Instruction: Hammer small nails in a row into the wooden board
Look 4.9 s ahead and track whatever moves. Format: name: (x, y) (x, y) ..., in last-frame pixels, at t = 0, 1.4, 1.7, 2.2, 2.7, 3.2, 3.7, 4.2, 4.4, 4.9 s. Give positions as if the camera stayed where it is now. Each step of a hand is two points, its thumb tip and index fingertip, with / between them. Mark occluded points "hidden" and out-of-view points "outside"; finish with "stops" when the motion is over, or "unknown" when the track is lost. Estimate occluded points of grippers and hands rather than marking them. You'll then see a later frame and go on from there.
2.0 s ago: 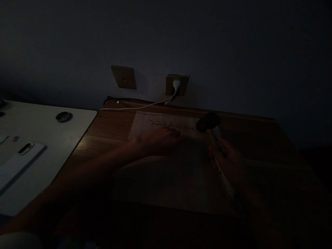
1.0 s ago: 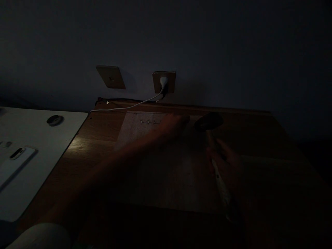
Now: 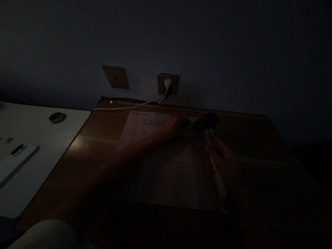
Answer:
rubber mallet with pale handle: (214, 157) (218, 159) (220, 162) (220, 160) (220, 161) (220, 159) (221, 152) (217, 152) (220, 152) (212, 174)
left hand: (182, 126)/(188, 125) (169, 153)/(172, 157) (190, 128)/(194, 128) (193, 125)/(195, 127) (195, 126)/(197, 126) (192, 126)/(197, 127) (192, 127)/(198, 117) (194, 128)/(198, 115) (195, 128)/(201, 113) (172, 133)/(179, 131)
right hand: (203, 144)/(204, 139) (209, 147)/(210, 141) (211, 147)/(211, 142) (210, 147)/(211, 142) (210, 147)/(211, 142) (211, 146)/(211, 143) (209, 141)/(211, 134) (204, 142)/(208, 134) (207, 141)/(211, 134) (204, 159)/(220, 144)

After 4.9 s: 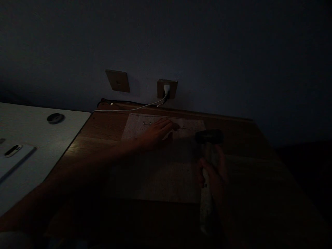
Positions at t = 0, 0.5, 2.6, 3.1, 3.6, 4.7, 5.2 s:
rubber mallet with pale handle: (207, 172) (192, 164) (184, 165) stops
square wooden board: (163, 155) (163, 155) (217, 162) (166, 159) (163, 156) stops
left hand: (171, 133)/(178, 131) (126, 144)/(133, 142) (178, 174)/(190, 168) (110, 172)/(124, 166) (109, 171)/(124, 161) (148, 123)/(151, 122) (137, 123)/(142, 122)
right hand: (200, 156)/(214, 144) (183, 154)/(185, 149) (275, 173)/(273, 176) unknown

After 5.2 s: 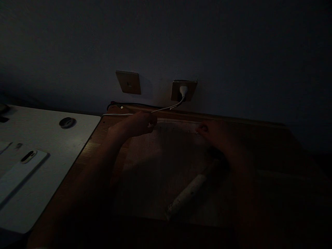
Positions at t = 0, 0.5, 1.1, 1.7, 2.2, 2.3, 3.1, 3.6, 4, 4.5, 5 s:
left hand: (149, 127)/(154, 127) (150, 126)/(153, 131) (155, 122)/(156, 124) (155, 125)/(159, 127) (157, 127)/(159, 131) (157, 126)/(159, 130) (164, 130)/(163, 133) (167, 139)/(169, 143) (165, 138)/(166, 141) (173, 147)/(173, 147) (168, 129)/(169, 127)
right hand: (197, 128)/(196, 132) (196, 130)/(195, 133) (197, 131)/(194, 131) (194, 129)/(192, 128) (189, 129)/(188, 130) (188, 130)/(189, 133) (206, 143)/(203, 139) (203, 143)/(197, 137) (196, 150)/(186, 141) (181, 147)/(174, 140) (203, 127)/(203, 123)

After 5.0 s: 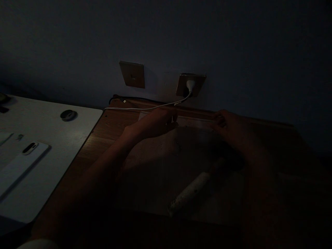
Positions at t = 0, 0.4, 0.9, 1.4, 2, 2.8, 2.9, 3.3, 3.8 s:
left hand: (173, 126)/(174, 124) (167, 125)/(171, 127) (169, 123)/(173, 125) (171, 124)/(176, 124) (174, 125)/(177, 129) (174, 124)/(176, 124) (174, 125)/(177, 127) (173, 142)/(177, 146) (164, 151)/(171, 139)
right hand: (209, 125)/(209, 120) (210, 129)/(210, 131) (195, 126)/(187, 123) (190, 129)/(181, 128) (186, 139)/(183, 140) (185, 141)/(181, 136) (186, 140)/(182, 135) (194, 139)/(185, 132) (195, 156)/(184, 142)

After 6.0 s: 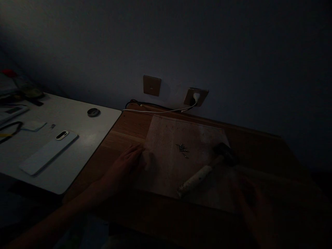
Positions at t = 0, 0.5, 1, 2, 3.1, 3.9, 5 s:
rubber mallet with pale handle: (209, 169) (209, 169) (209, 169) (209, 169) (209, 169) (209, 169) (225, 156)
square wooden board: (187, 159) (183, 161) (157, 152) (162, 157) (193, 174) (192, 167) (187, 166)
left hand: (144, 161)/(146, 151) (138, 160)/(140, 155) (108, 144)/(107, 147) (116, 154)/(114, 153) (141, 171)/(145, 165) (140, 162)/(142, 160) (184, 173)/(191, 163)
right hand: (237, 182)/(239, 179) (228, 184)/(232, 184) (198, 181)/(200, 176) (212, 183)/(213, 180) (248, 197)/(249, 198) (247, 189)/(244, 190) (213, 165)/(205, 154)

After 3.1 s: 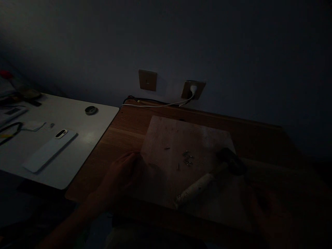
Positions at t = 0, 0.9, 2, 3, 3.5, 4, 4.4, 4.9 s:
rubber mallet with pale handle: (211, 177) (211, 177) (222, 147) (147, 125) (146, 124) (146, 124) (147, 126) (151, 128)
square wooden board: (191, 166) (190, 159) (185, 159) stops
left hand: (139, 165)/(144, 159) (139, 156)/(141, 155) (182, 165)/(189, 156) (132, 134)/(130, 135) (131, 133)/(128, 135) (132, 133)/(129, 135) (132, 134)/(130, 136) (130, 136)/(130, 135)
right hand: (247, 186)/(248, 188) (244, 178)/(242, 179) (209, 155)/(202, 145) (174, 136)/(170, 134) (169, 126)/(166, 126) (168, 126)/(165, 127) (167, 127)/(166, 124) (173, 128)/(179, 108)

